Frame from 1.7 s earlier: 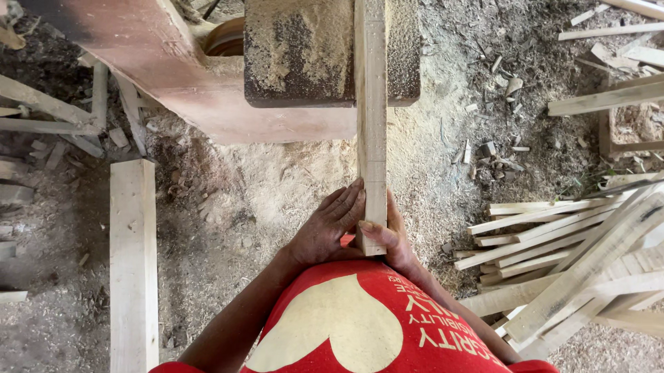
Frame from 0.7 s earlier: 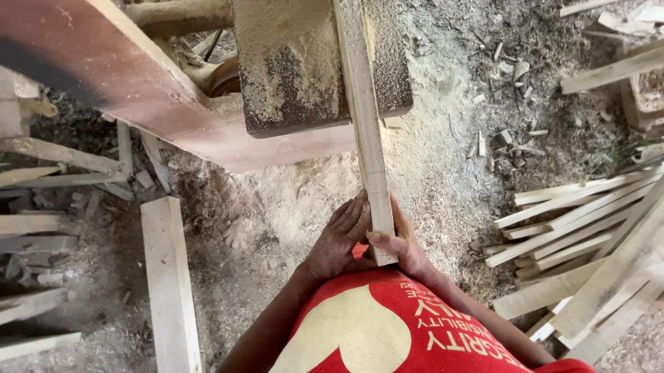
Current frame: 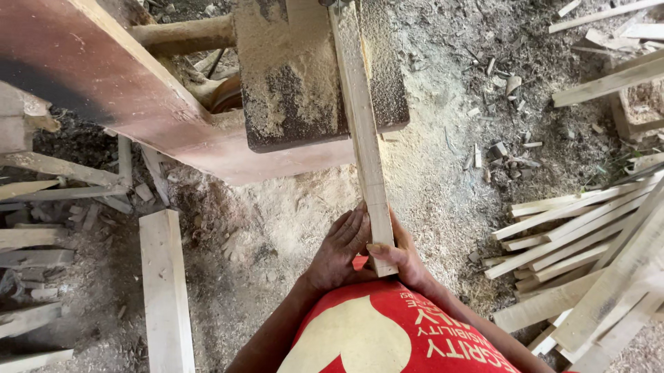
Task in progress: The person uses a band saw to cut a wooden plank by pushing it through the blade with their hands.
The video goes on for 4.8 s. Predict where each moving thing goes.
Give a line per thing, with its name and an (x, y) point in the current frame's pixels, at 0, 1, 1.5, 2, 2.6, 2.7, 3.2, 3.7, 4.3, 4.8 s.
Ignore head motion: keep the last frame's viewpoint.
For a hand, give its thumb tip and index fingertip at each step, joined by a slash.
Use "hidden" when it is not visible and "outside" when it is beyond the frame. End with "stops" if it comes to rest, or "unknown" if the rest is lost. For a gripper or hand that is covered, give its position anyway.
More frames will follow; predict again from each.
left hand: (380, 271)/(368, 215) (378, 270)/(368, 210) (379, 268)/(370, 211) (380, 269)/(371, 211) (381, 269)/(371, 211) (380, 269)/(371, 210) (380, 268)/(370, 210) (382, 268)/(371, 209) (382, 268)/(367, 205) (377, 258)/(352, 200)
right hand: (377, 250)/(378, 201) (372, 244)/(373, 203) (372, 244)/(373, 201) (375, 244)/(372, 205) (374, 245)/(376, 202) (375, 245)/(377, 202) (375, 245)/(375, 203) (374, 243)/(374, 202) (372, 237)/(369, 201) (364, 230)/(373, 184)

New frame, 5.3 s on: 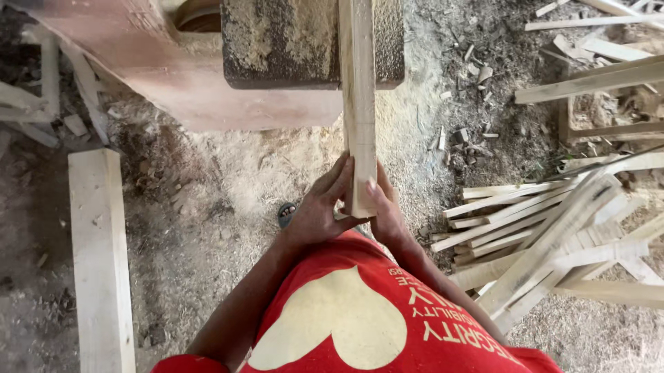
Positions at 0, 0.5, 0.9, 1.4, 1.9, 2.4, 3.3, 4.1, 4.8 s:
left hand: (366, 221)/(349, 156) (357, 223)/(354, 167) (356, 225)/(353, 164) (356, 228)/(354, 166) (358, 226)/(356, 169) (353, 224)/(353, 168) (355, 226)/(354, 167) (354, 224)/(354, 168) (352, 221)/(355, 167)
right hand: (371, 186)/(365, 157) (362, 204)/(352, 170) (360, 204)/(357, 161) (363, 201)/(358, 161) (361, 202)/(359, 161) stops

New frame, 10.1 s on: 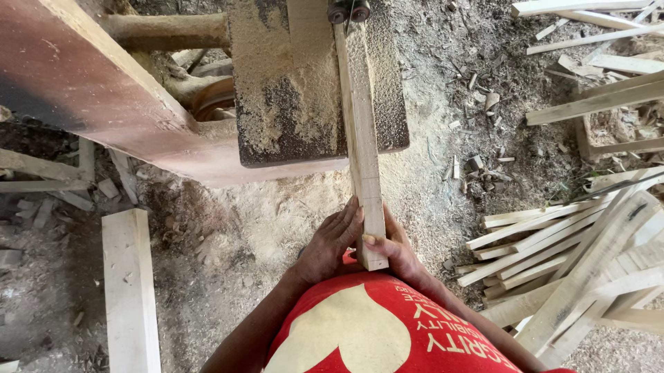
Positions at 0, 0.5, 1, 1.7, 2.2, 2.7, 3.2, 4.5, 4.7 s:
left hand: (361, 252)/(361, 208) (361, 251)/(360, 208) (362, 250)/(361, 208) (361, 252)/(363, 205) (362, 251)/(363, 205) (360, 245)/(361, 203) (363, 255)/(357, 202) (356, 238)/(357, 200) (360, 243)/(357, 202)

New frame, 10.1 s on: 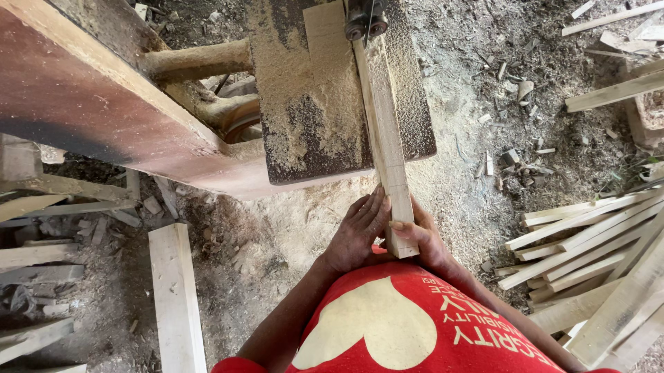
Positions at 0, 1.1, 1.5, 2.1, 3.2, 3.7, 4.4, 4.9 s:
long pale wooden plank: (385, 136) (384, 135) (385, 132) (385, 132) (385, 133) (385, 132) (378, 127) (373, 108)
left hand: (397, 251)/(387, 198) (393, 246)/(385, 196) (396, 246)/(388, 193) (395, 245)/(386, 193) (394, 239)/(387, 192) (395, 242)/(387, 190) (396, 247)/(382, 188) (402, 226)/(378, 177)
right hand: (398, 227)/(389, 192) (396, 224)/(388, 188) (397, 224)/(392, 185) (399, 225)/(390, 183) (397, 224)/(391, 186) (398, 223)/(391, 183) (391, 215)/(384, 182) (388, 227)/(403, 183)

